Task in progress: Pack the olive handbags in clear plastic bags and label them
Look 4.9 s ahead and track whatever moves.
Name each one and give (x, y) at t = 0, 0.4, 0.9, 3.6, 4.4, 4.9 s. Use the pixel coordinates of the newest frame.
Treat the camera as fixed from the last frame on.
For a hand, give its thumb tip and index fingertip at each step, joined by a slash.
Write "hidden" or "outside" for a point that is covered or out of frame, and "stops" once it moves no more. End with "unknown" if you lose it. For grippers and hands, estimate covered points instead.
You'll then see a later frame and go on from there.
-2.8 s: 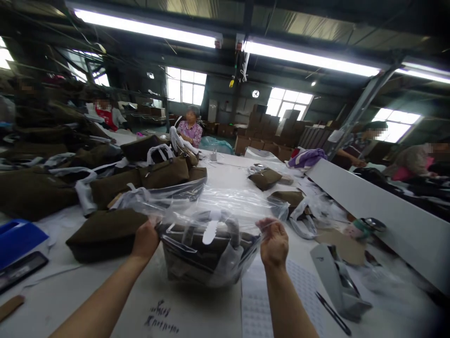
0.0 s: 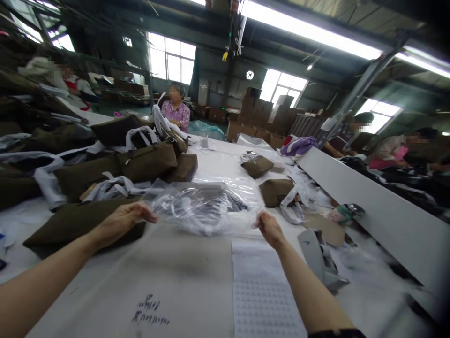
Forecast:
olive handbag: (204, 200) (193, 226) (193, 226) (182, 237) (191, 242) (195, 234)
clear plastic bag: (202, 208) (189, 254) (184, 257) (188, 266) (185, 272) (190, 260)
left hand: (146, 204)/(149, 212) (125, 301)/(139, 305) (116, 299)/(132, 292) (181, 269)/(181, 252) (178, 271)/(180, 257) (165, 284)/(175, 266)
right hand: (261, 210)/(258, 217) (242, 269)/(242, 279) outside/(183, 306) (334, 282)/(344, 292) (206, 225)/(205, 213) (218, 291)/(213, 294)

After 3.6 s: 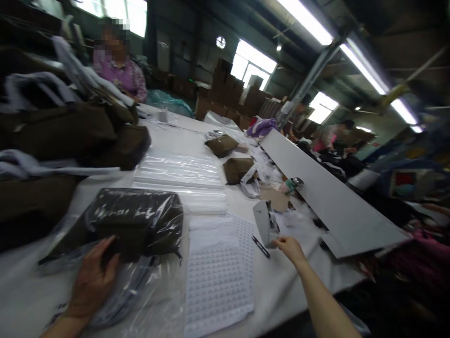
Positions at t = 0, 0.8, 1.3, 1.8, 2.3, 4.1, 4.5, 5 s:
olive handbag: (123, 223) (137, 227) (141, 218) (136, 214) (123, 242) hidden hidden (134, 233)
clear plastic bag: (127, 253) (122, 261) (127, 247) (115, 247) (94, 278) hidden hidden (115, 255)
left hand: (119, 258)/(114, 240) (113, 262)/(115, 246) (89, 280)/(105, 257) (51, 331)/(63, 318) (44, 302)/(53, 277) unknown
right hand: (274, 238)/(280, 244) (151, 206)/(150, 194) (163, 270)/(159, 275) (163, 251)/(155, 253) (131, 282)/(139, 273) (282, 225)/(286, 223) (284, 245)/(289, 252) (160, 241)/(170, 242)

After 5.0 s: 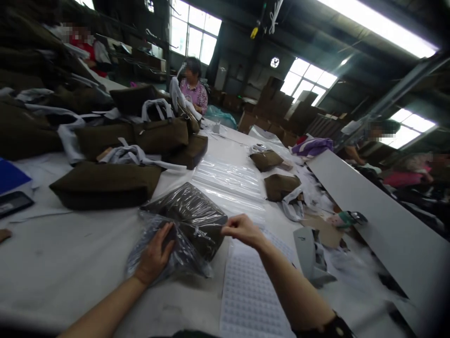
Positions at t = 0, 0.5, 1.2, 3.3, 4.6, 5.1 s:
olive handbag: (191, 220) (180, 228) (198, 207) hidden hidden hidden
clear plastic bag: (183, 232) (173, 238) (194, 209) hidden hidden hidden
olive handbag with barcode tag: (107, 186) (107, 186) (107, 186) (121, 193) (158, 256) (174, 263)
left hand: (174, 241)/(171, 224) (172, 243)/(176, 228) (143, 201)/(164, 208) (143, 144)/(142, 146) unknown
right hand: (223, 232)/(227, 236) (183, 218)/(189, 202) (199, 230)/(199, 222) unknown

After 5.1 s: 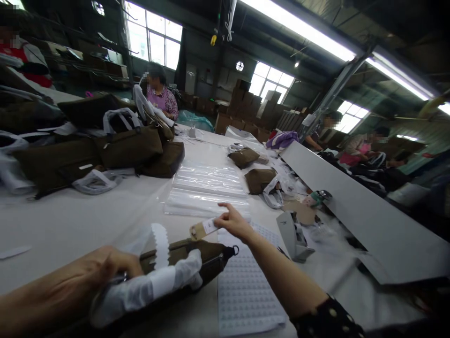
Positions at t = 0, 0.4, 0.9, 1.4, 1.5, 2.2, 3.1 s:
olive handbag with barcode tag: (162, 280) (173, 300) (182, 260) (178, 262) (179, 262) (181, 241) (181, 241)
right hand: (217, 223)/(221, 208) (207, 257)/(201, 259) (204, 256)/(217, 235) (192, 252)/(193, 227) (188, 253)/(191, 226) (215, 201)/(215, 196) (215, 203)/(214, 205)

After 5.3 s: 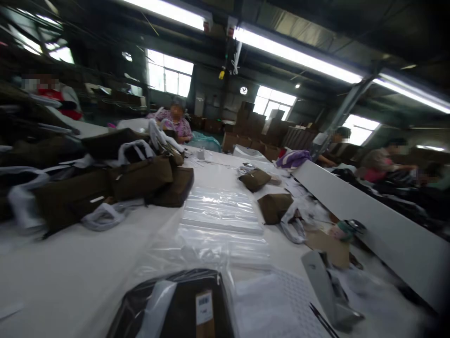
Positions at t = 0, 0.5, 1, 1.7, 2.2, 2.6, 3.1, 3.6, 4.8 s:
olive handbag with barcode tag: hidden hidden outside outside (172, 331) (185, 291) (186, 252) (186, 270) (186, 270)
clear plastic bag: hidden hidden outside (184, 306) (186, 285) (192, 259) (187, 281) (168, 333) (185, 309)
white sheet of label stickers: (264, 308) (264, 308) (264, 308) (264, 308) (264, 308) (264, 308) (264, 308) (264, 308) outside

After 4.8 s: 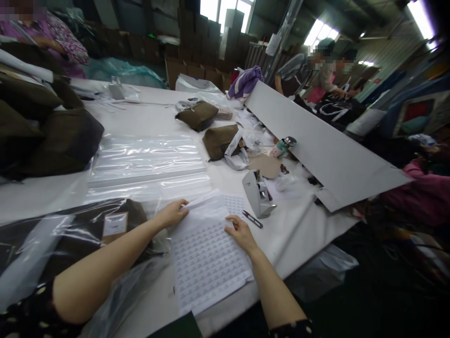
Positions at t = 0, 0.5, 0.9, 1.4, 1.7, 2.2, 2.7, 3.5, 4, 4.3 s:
left hand: (187, 211)/(189, 208) (186, 216)/(186, 212) (186, 217)/(187, 213) (188, 217)/(186, 215) (190, 218)/(187, 219) (191, 219)/(185, 223) (183, 218)/(187, 205) (178, 216)/(185, 215) (177, 220)/(183, 222) (173, 223)/(182, 224)
right hand: (226, 229)/(226, 220) (225, 233)/(224, 233) (225, 233)/(226, 234) (224, 236)/(223, 236) (225, 237)/(223, 237) (225, 239)/(223, 240) (225, 236)/(224, 234) (226, 236)/(224, 231) stops

